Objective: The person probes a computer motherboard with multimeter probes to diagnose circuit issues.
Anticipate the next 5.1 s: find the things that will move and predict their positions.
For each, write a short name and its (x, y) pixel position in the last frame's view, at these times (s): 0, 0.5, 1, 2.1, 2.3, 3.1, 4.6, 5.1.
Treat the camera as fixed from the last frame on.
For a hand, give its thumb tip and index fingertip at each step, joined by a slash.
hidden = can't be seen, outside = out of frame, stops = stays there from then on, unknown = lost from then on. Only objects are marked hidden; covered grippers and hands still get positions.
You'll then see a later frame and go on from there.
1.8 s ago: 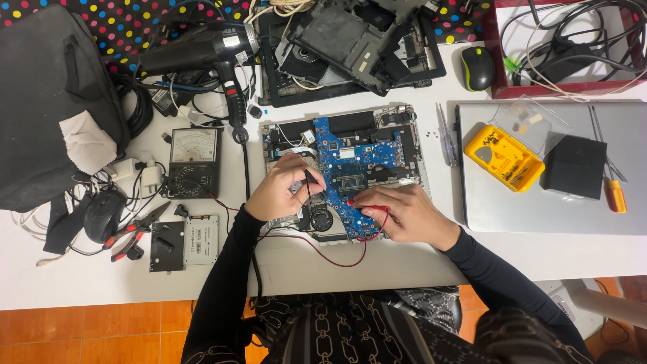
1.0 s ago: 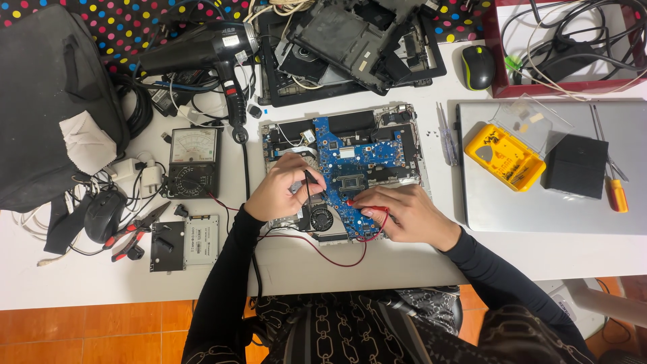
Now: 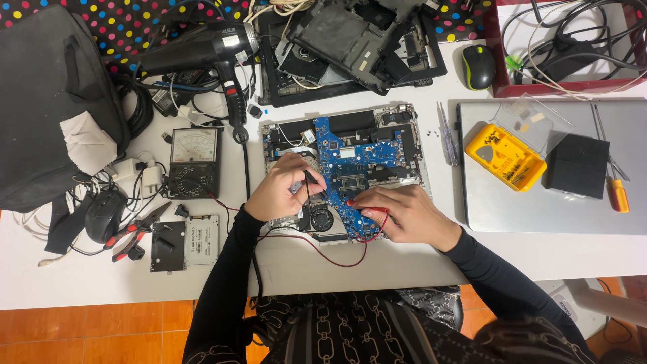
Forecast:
black multimeter probe: (312, 179) (312, 180) (313, 180) (307, 176) (315, 184) (360, 207) (369, 210) (370, 209)
red multimeter probe: (366, 206) (366, 207) (366, 207) (363, 193) (412, 193) (452, 220) (418, 237) (417, 238)
left hand: (320, 187)/(320, 187) (320, 188)/(319, 187) (319, 188)/(319, 188) (318, 181)/(315, 178) (327, 185)/(327, 184) (368, 222)/(371, 217) (379, 227)/(380, 217) (379, 228)/(377, 218)
right hand: (364, 213)/(358, 207) (365, 214)/(359, 208) (363, 214)/(357, 207) (365, 249)/(353, 195) (407, 215)/(400, 195) (460, 223)/(444, 217) (422, 237)/(416, 238) (420, 238)/(414, 239)

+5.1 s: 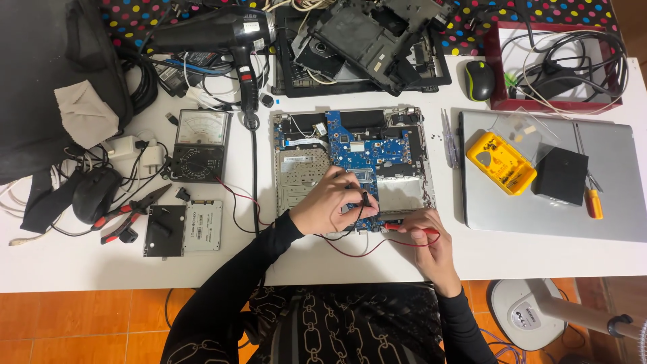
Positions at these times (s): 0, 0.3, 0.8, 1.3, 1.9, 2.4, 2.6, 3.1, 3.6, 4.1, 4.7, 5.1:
red multimeter probe: (407, 230) (407, 229) (407, 228) (408, 227) (409, 228) (410, 228) (410, 229) (410, 229) (410, 228) (413, 227) (432, 216) (424, 217)
right hand: (411, 228)/(404, 231) (411, 228)/(405, 231) (411, 227)/(404, 230) (410, 226)/(404, 230) (413, 226)/(406, 229) (412, 227)/(406, 231) (413, 227)/(406, 232) (412, 228)/(406, 232) (413, 227)/(406, 233) (418, 226)/(416, 233) (441, 211)/(427, 218) (434, 212)/(418, 218)

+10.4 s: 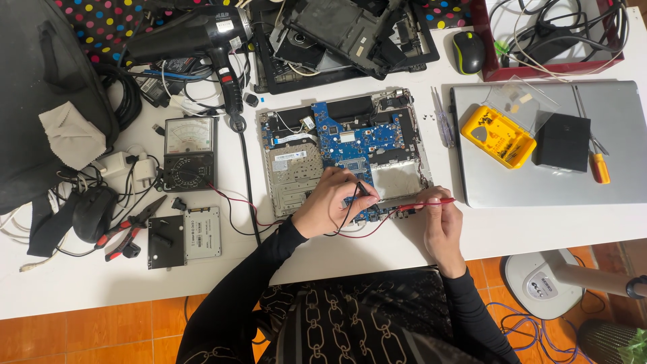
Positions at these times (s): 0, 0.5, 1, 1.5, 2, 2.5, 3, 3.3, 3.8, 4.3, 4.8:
black multimeter probe: (364, 190) (364, 190) (365, 192) (360, 190) (362, 186) (394, 181) (392, 178) (391, 174) (396, 178) stops
red multimeter probe: (424, 203) (424, 203) (424, 204) (441, 197) (434, 193) (433, 201) (437, 201) (436, 195) stops
left hand: (374, 204)/(372, 198) (374, 203)/(373, 198) (373, 202)/(374, 196) (372, 205)/(371, 196) (371, 192)/(372, 187) (404, 187)/(395, 185) (402, 183)/(396, 184) (401, 177)/(393, 177) (406, 181)/(392, 182) (403, 185)/(396, 182) (404, 186)/(396, 181)
right hand: (432, 197)/(421, 205) (432, 197)/(420, 205) (432, 196)/(419, 204) (457, 192)/(439, 199) (444, 189)/(429, 195) (443, 192)/(427, 203) (451, 192)/(434, 201) (450, 187)/(433, 194) (453, 187)/(435, 197) (445, 182)/(429, 196) (447, 183)/(430, 196)

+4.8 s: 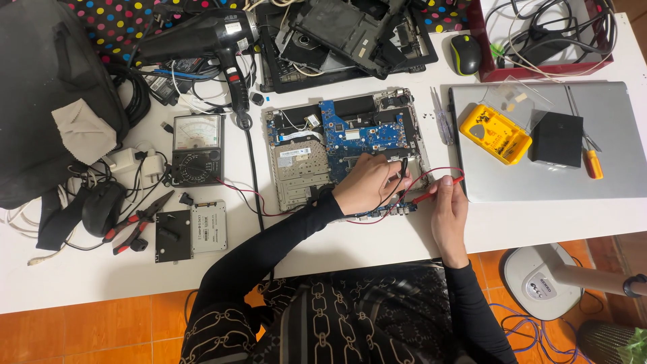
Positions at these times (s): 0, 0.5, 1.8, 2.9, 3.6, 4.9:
black multimeter probe: (403, 174) (404, 173) (308, 147) (301, 152) stops
red multimeter probe: (436, 190) (435, 189) (424, 183) (349, 180) stops
left hand: (407, 182)/(399, 178) (407, 181)/(395, 179) (318, 151)/(318, 149) (309, 154)/(309, 152) stops
right hand: (448, 179)/(433, 193) (446, 178)/(431, 192) (438, 176)/(424, 182) (348, 183)/(347, 182) stops

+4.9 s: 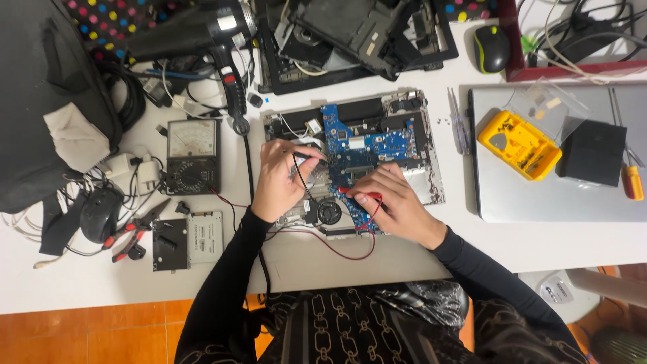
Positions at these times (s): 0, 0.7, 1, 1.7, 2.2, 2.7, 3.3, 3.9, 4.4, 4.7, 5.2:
black multimeter probe: (308, 157) (308, 158) (308, 157) (310, 157) (309, 156) (310, 157) (309, 157) (309, 158) (311, 156) (308, 159) (296, 149)
red multimeter probe: (359, 193) (359, 195) (359, 194) (360, 195) (359, 196) (360, 196) (359, 196) (366, 202) (425, 275) (371, 127) (355, 145)
left hand: (316, 160)/(317, 156) (317, 160)/(316, 159) (317, 160)/(316, 157) (319, 160)/(318, 155) (319, 160)/(319, 155) (319, 160)/(318, 155) (319, 161)/(319, 156) (318, 161)/(319, 156) (318, 160)/(318, 155) (316, 162)/(317, 160) (303, 149)/(305, 149)
right hand: (356, 198)/(355, 194) (355, 200)/(353, 196) (355, 201)/(354, 197) (356, 201)/(355, 197) (357, 201)/(354, 197) (356, 202)/(353, 197) (355, 202)/(351, 196) (363, 209)/(360, 202) (416, 280)/(421, 279) (368, 137)/(365, 126) (352, 145)/(349, 144)

